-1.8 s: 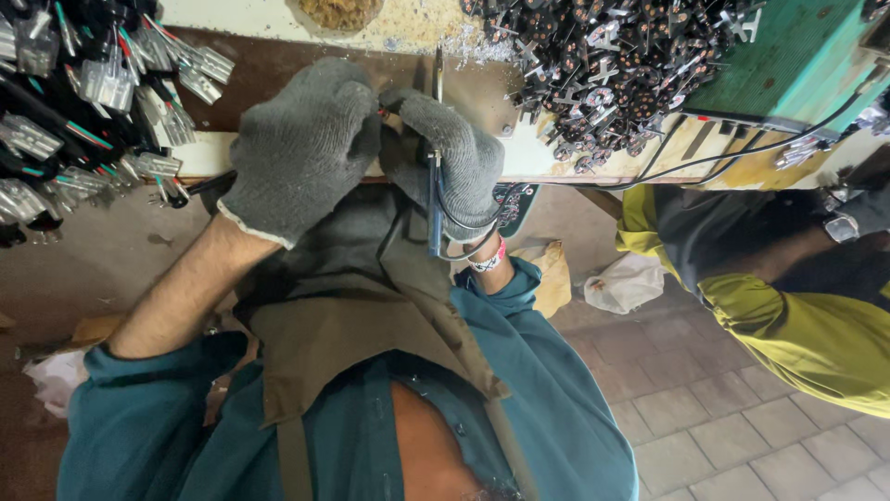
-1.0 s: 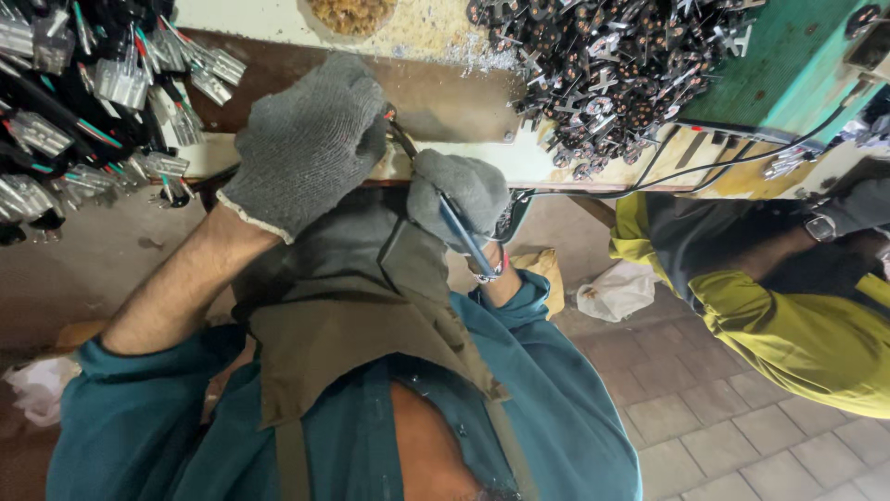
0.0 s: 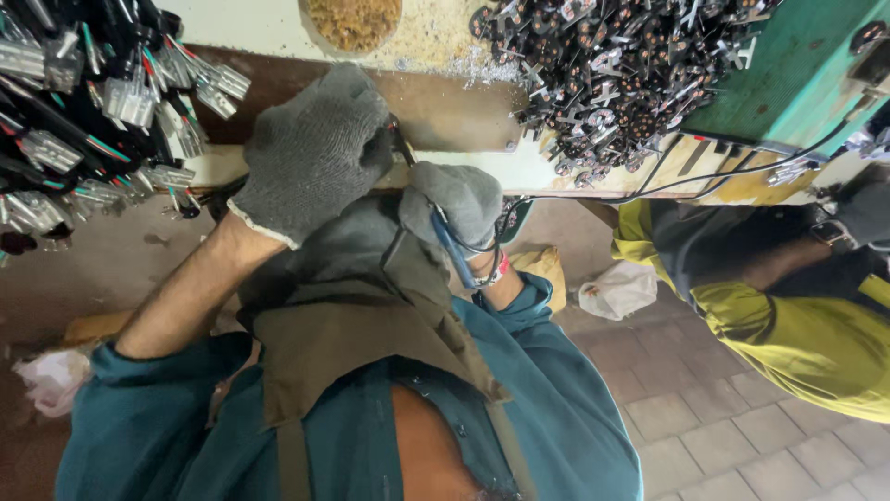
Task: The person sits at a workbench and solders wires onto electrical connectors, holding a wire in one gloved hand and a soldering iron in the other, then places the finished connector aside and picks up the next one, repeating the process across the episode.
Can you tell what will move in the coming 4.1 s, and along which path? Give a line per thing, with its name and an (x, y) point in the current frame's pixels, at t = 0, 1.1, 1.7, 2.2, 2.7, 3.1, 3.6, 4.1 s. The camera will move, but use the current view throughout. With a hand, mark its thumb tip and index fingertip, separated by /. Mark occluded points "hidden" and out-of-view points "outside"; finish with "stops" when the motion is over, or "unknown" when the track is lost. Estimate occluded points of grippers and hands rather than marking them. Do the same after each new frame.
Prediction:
blue-handled soldering iron: (435, 212) (529, 246) (499, 82) (498, 66) (484, 28) (475, 25) (470, 151) (422, 191)
black cable with red and green wires: (295, 161) (293, 162) (297, 157) (281, 160) (283, 159) (282, 157) (296, 144) (302, 137)
round black connector: (391, 124) (391, 122) (394, 119) (374, 116) (374, 115) (373, 114) (384, 97) (385, 100)
left hand: (384, 142)/(370, 125) (377, 137)/(371, 131) (381, 134)/(374, 124) (366, 119)/(356, 118) (366, 124)/(354, 118) (365, 123)/(355, 116) (378, 103)/(367, 91) (377, 102)/(368, 87)
right hand: (409, 190)/(421, 179) (510, 193)/(525, 180) (469, 27)/(499, 11) (482, 6)/outside outside outside (435, 110)/(453, 93) (423, 140)/(415, 124)

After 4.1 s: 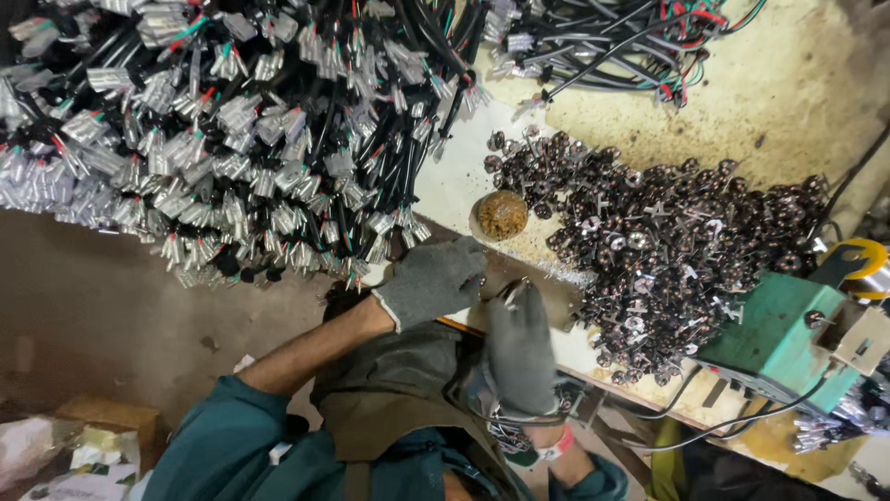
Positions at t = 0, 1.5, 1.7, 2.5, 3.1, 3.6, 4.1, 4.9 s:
blue-handled soldering iron: (489, 348) (517, 310) (529, 318) (538, 325) (530, 325) (520, 359) (489, 372) (539, 357)
left hand: (475, 281)/(473, 270) (475, 281)/(476, 266) (478, 280)/(473, 266) (478, 285)/(474, 272) (480, 282)/(473, 269) (478, 290)/(476, 280) (471, 298)/(468, 290) (606, 292)/(633, 264)
right hand: (501, 312)/(500, 299) (501, 289)/(511, 277) (502, 293)/(525, 284) (523, 305)/(528, 296) (514, 303)/(523, 290) (509, 345)/(518, 332) (475, 336)/(476, 325) (528, 325)/(540, 319)

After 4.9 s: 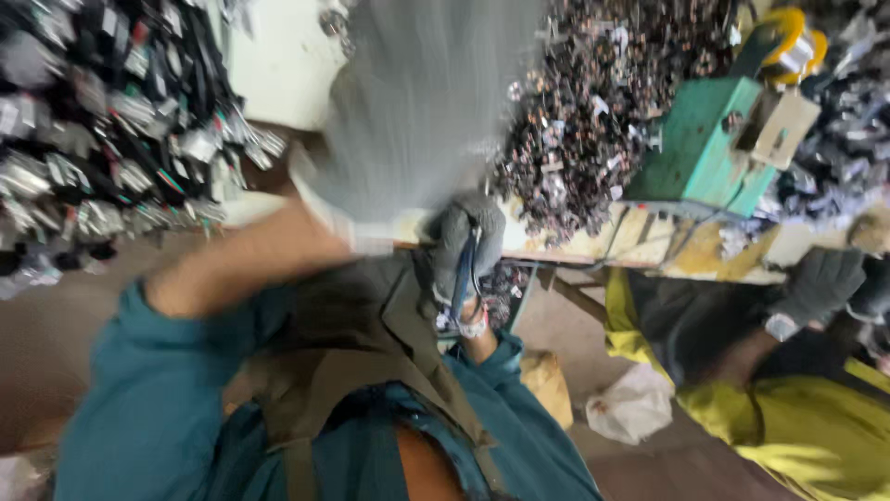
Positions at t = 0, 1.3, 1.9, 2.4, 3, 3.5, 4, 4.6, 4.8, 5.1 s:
blue-handled soldering iron: (471, 244) (469, 221) (483, 247) (451, 234) (452, 237) (452, 241) (458, 242) (443, 236) (439, 233) (430, 219)
black cable with red and green wires: hidden (281, 207) (321, 237) (327, 245) (318, 246) (314, 241) (322, 240) (280, 153) (283, 197) (307, 219)
round black connector: (408, 170) (408, 170) (408, 170) (408, 170) (408, 170) (408, 170) (408, 170) (401, 185) (399, 183) (392, 179)
left hand: (508, 155)/(530, 111) (303, 201)/(299, 175) (362, 229)/(356, 224) (366, 239)/(365, 223) (372, 249)/(376, 219) (368, 228)/(367, 220) (385, 232)/(381, 230) (336, 122)/(327, 120) (344, 182)/(333, 174) (371, 199)/(363, 182)
right hand: (452, 214)/(463, 204) (455, 197)/(454, 182) (445, 226)/(446, 213) (400, 229)/(438, 199) (395, 230)/(442, 198) (410, 235)/(436, 202) (412, 222)/(453, 208) (407, 209)/(431, 200) (408, 203)/(426, 193) (385, 199)/(422, 179)

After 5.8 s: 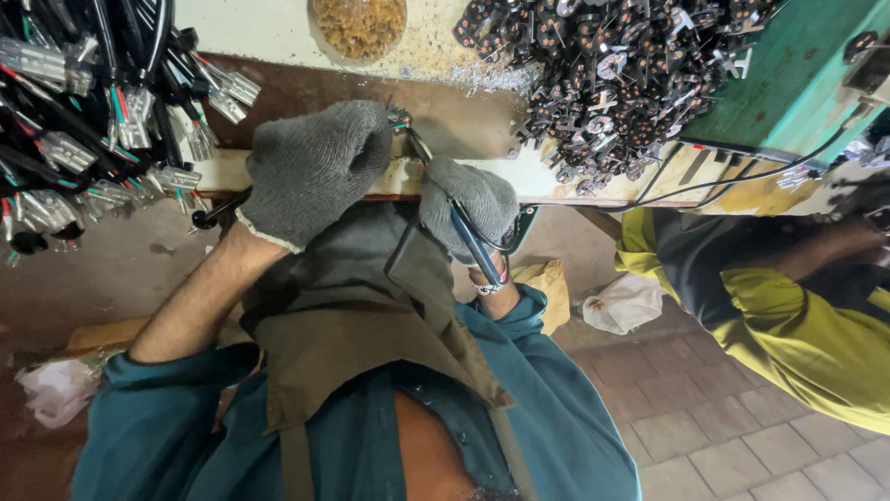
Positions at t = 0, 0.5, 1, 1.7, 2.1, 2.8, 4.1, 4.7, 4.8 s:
blue-handled soldering iron: (455, 209) (453, 212) (455, 208) (439, 222) (442, 222) (470, 188) (446, 186) (468, 176) (466, 175)
black cable with red and green wires: (299, 170) (302, 169) (302, 165) (304, 169) (303, 170) (287, 166) (282, 163) (307, 177) (313, 180)
round black connector: (399, 120) (399, 120) (399, 120) (399, 120) (399, 120) (384, 127) (367, 118) (384, 113) (389, 116)
left hand: (384, 141)/(379, 125) (397, 152)/(390, 125) (396, 146)/(388, 122) (393, 150)/(389, 136) (393, 149)/(386, 134) (378, 140)/(363, 141) (358, 132)/(355, 130) (377, 164)/(370, 149) (380, 168)/(370, 151)
right hand: (428, 194)/(435, 177) (424, 188)/(432, 175) (425, 189)/(432, 175) (416, 198)/(418, 178) (417, 196)/(421, 180) (435, 181)/(442, 165) (394, 177)/(423, 153) (403, 173)/(456, 136) (400, 172)/(449, 133)

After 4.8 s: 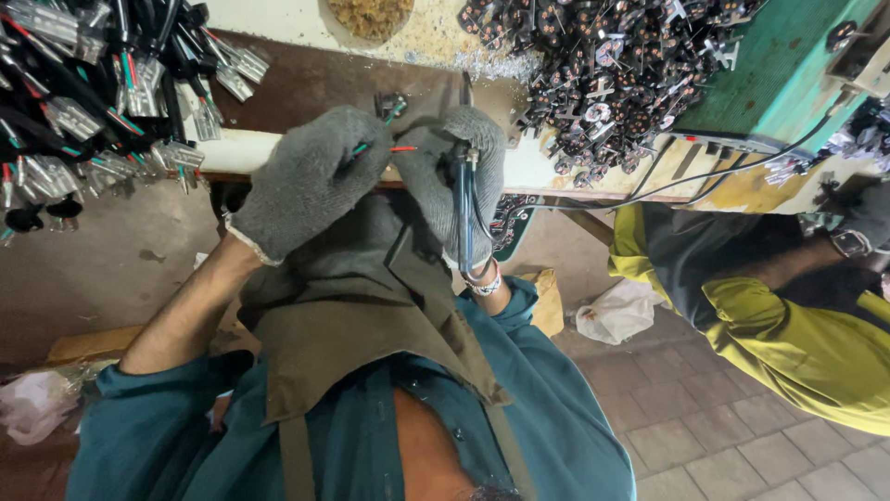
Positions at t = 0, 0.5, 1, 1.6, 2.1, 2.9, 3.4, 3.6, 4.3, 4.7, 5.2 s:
blue-handled soldering iron: (466, 167) (467, 167) (468, 164) (472, 176) (470, 185) (452, 171) (443, 169) (443, 168) (453, 213) (434, 218) (428, 217)
black cable with red and green wires: (314, 170) (302, 163) (309, 164) (332, 165) (250, 56) (301, 156) (298, 154) stops
left hand: (382, 157)/(372, 141) (374, 150)/(366, 138) (383, 151)/(372, 139) (397, 148)/(389, 144) (297, 12)/(298, 16) (376, 138)/(374, 122) (383, 134)/(371, 125) (379, 134)/(367, 130) (383, 132)/(371, 120) (386, 132)/(373, 130) (385, 144)/(378, 128)
right hand: (401, 165)/(450, 125) (450, 159)/(452, 128) (409, 159)/(459, 113) (420, 156)/(472, 135) (426, 153)/(455, 143) (411, 141)/(429, 126) (392, 148)/(425, 123) (393, 146)/(425, 122) (436, 187)/(440, 162) (408, 201)/(416, 188) (404, 200)/(409, 180)

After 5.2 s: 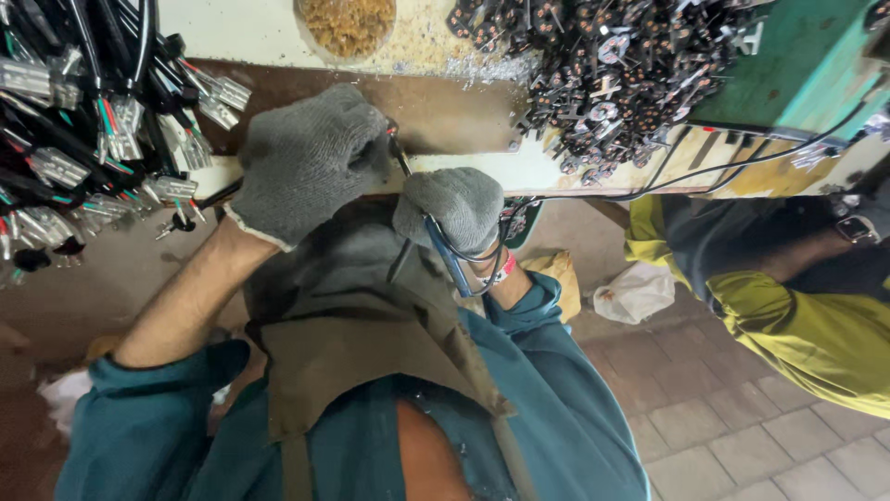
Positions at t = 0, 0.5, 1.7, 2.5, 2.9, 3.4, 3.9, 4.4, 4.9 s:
blue-handled soldering iron: (431, 223) (435, 218) (447, 229) (517, 158) (479, 181) (470, 157) (472, 169) (543, 209) (481, 195)
black cable with red and green wires: (289, 167) (285, 163) (293, 175) (270, 164) (275, 165) (271, 163) (276, 167) (274, 165) (303, 170)
round black connector: (389, 128) (391, 125) (393, 142) (363, 118) (366, 120) (366, 115) (371, 119) (372, 119) (399, 136)
left hand: (383, 153)/(374, 138) (382, 143)/(376, 123) (378, 165)/(371, 150) (352, 126)/(342, 128) (360, 143)/(350, 129) (356, 122)/(343, 126) (355, 124)/(348, 125) (362, 129)/(350, 129) (389, 157)/(376, 146)
right hand: (406, 206)/(410, 187) (415, 182)/(420, 179) (413, 206)/(419, 191) (480, 107)/(501, 93) (444, 136)/(464, 128) (430, 130)/(454, 109) (442, 128)/(448, 106) (504, 177)/(513, 153) (453, 176)/(462, 156)

